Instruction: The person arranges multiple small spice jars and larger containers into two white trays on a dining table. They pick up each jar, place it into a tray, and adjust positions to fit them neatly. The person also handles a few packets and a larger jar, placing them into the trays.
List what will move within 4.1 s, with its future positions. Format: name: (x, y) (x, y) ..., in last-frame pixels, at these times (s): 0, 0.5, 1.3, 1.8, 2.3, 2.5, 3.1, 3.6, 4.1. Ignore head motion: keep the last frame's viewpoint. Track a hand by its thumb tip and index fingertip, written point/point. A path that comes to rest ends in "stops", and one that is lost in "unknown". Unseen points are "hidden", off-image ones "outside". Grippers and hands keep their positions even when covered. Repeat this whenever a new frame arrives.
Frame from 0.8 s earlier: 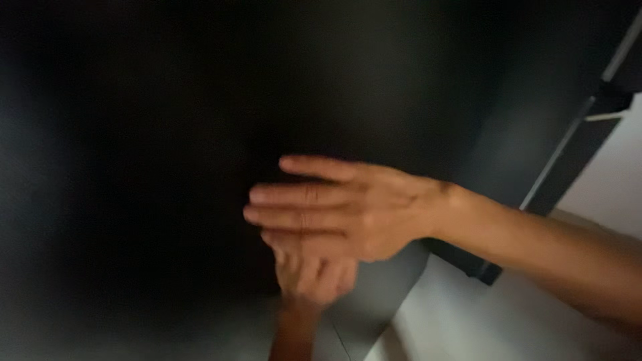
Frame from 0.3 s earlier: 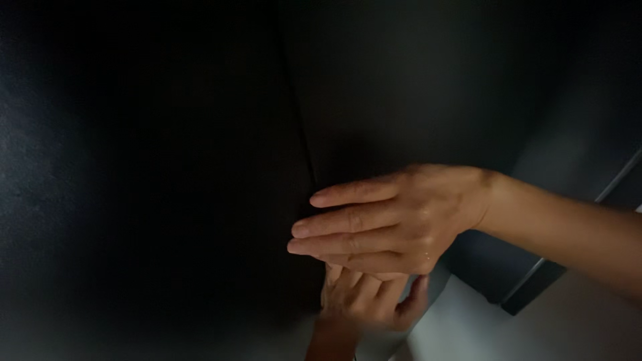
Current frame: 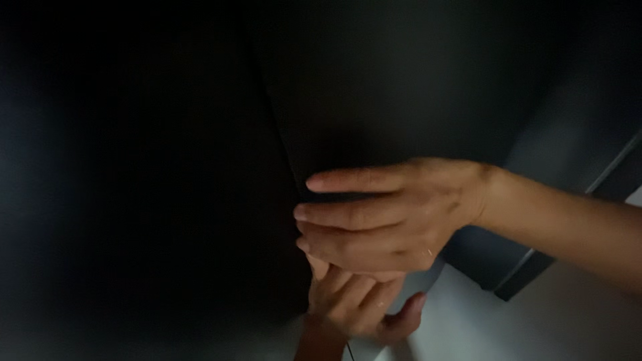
black cabinet door: (396, 135) (396, 135) (396, 135) (396, 135) (396, 135) (396, 135) (396, 135) (420, 141) (423, 124)
left hand: (419, 286)/(402, 252) (425, 304)/(406, 268) (451, 298)/(429, 272) (393, 240)/(380, 224) (348, 231)/(337, 192) (343, 222)/(326, 183) (329, 196)/(307, 140) (343, 190)/(276, 148) (341, 203)/(296, 158)
right hand: (324, 251)/(306, 235) (335, 238)/(333, 216) (376, 265)/(384, 239) (376, 212)/(359, 199) (377, 202)/(343, 181) (378, 205)/(341, 185) (378, 200)/(341, 191) (376, 200)/(338, 190) (367, 208)/(324, 194)

